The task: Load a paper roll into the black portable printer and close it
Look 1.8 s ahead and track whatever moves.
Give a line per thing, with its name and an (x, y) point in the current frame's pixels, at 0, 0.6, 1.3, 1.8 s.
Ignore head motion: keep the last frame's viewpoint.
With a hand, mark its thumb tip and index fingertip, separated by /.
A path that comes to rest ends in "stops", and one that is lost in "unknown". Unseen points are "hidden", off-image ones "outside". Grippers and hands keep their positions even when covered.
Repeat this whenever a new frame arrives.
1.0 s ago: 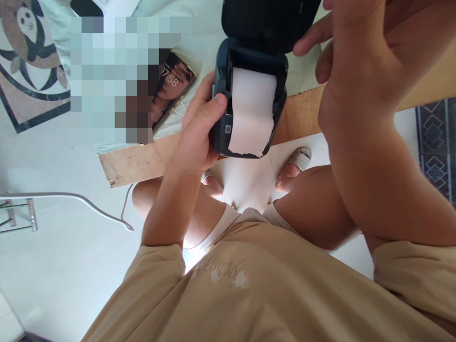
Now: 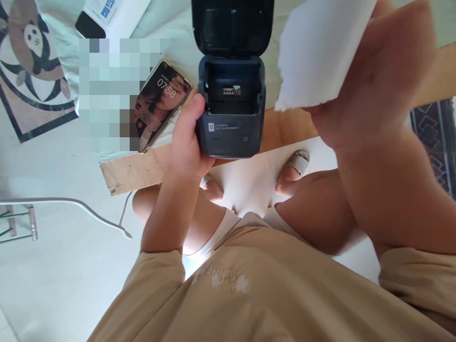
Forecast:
black portable printer: (232, 103) (231, 102) (230, 105) (252, 106)
white paper roll with wide black core: (266, 93) (287, 66) (292, 63) (292, 63)

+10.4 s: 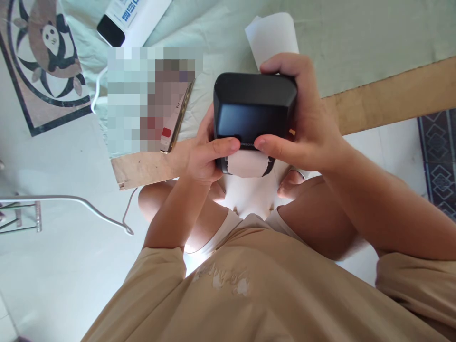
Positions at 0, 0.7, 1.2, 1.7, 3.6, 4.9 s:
black portable printer: (253, 119) (257, 120) (254, 119) (262, 122) (247, 111) (245, 114)
white paper roll with wide black core: (274, 38) (274, 38) (274, 38) (274, 38) (274, 38) (304, 56)
white paper roll with narrow core: (247, 162) (255, 155) (248, 156) (263, 124) (377, 14) (377, 14)
left hand: (238, 130)/(248, 104) (220, 99)/(249, 100) (220, 101)/(238, 111) (240, 103)/(256, 99) (208, 98)/(235, 107) (212, 101)/(231, 101)
right hand: (255, 147)/(259, 77) (264, 131)/(265, 82) (261, 142)/(259, 84) (338, 51)/(322, 45) outside (305, 55)/(301, 42)

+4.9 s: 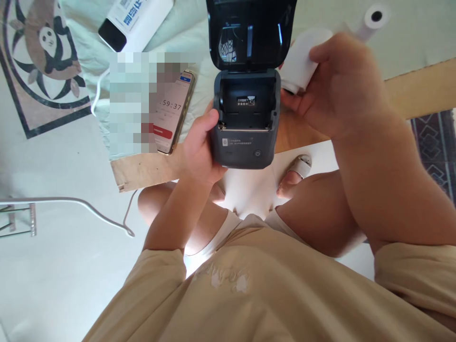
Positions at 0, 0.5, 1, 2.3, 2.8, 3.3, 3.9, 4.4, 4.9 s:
black portable printer: (246, 116) (249, 116) (257, 118) (256, 118) (249, 117) (248, 112) (250, 115) stops
white paper roll with wide black core: (303, 61) (318, 48) (286, 79) (259, 107) (250, 115) (249, 138) (248, 155) (252, 148) (246, 147)
left hand: (214, 103)/(232, 104) (222, 99)/(237, 94) (237, 100)/(245, 95) (236, 98)/(249, 99) (243, 122)/(234, 93) (240, 128)/(225, 83) (234, 115)/(238, 99) (214, 97)/(246, 100) (218, 94)/(234, 112)
right hand: (303, 60)/(299, 47) (321, 46)/(320, 27) (288, 97)/(294, 43) (270, 105)/(269, 108) (270, 130)/(269, 112) (269, 109)/(268, 102) (252, 134)/(253, 76) (265, 112)/(265, 64) (258, 133)/(259, 69)

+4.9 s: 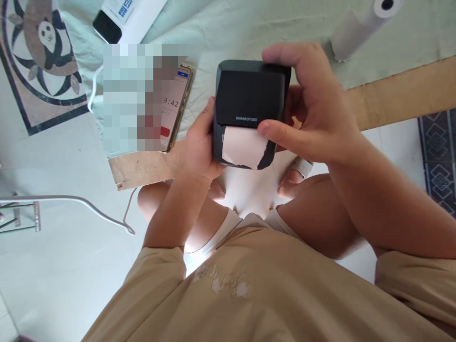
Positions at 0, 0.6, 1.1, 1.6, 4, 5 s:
black portable printer: (250, 112) (261, 121) (267, 122) (245, 108) (257, 116) (252, 113)
white paper roll with wide black core: (244, 146) (267, 111) (274, 122) (361, 32) hidden hidden
white paper roll with narrow core: (363, 28) (363, 28) (363, 28) hidden (273, 88) (255, 113)
left hand: (216, 89)/(233, 109) (241, 101)/(254, 88) (249, 105)/(256, 84) (213, 95)/(230, 87) (242, 108)/(239, 82) (244, 117)/(235, 84)
right hand: (257, 131)/(259, 62) (282, 103)/(274, 95) (277, 133)/(274, 101) (328, 40)/(338, 44) (275, 101)/(275, 97) unknown

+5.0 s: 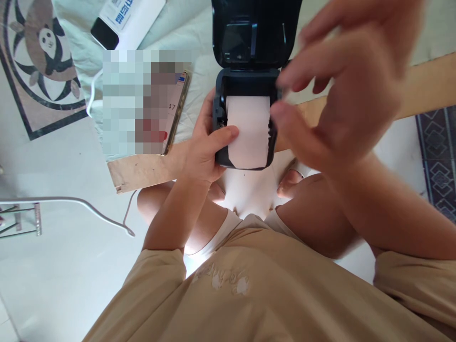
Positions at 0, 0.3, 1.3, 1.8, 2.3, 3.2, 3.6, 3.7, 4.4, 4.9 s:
black portable printer: (247, 116) (253, 118) (246, 120) (246, 119) (251, 116) (258, 126) (257, 122) (257, 122) (255, 122) (249, 118)
white paper roll with narrow core: (249, 116) (253, 121) (244, 158) (242, 152) (245, 142) (266, 127) (426, 39) outside (354, 39) (336, 36)
left hand: (238, 120)/(229, 87) (245, 130)/(233, 84) (231, 124)/(235, 93) (210, 98)/(227, 112) (221, 96)/(240, 109) (244, 112)/(255, 91) (236, 108)/(251, 95) (235, 106)/(251, 97) (231, 107)/(248, 99) (214, 105)/(236, 98)

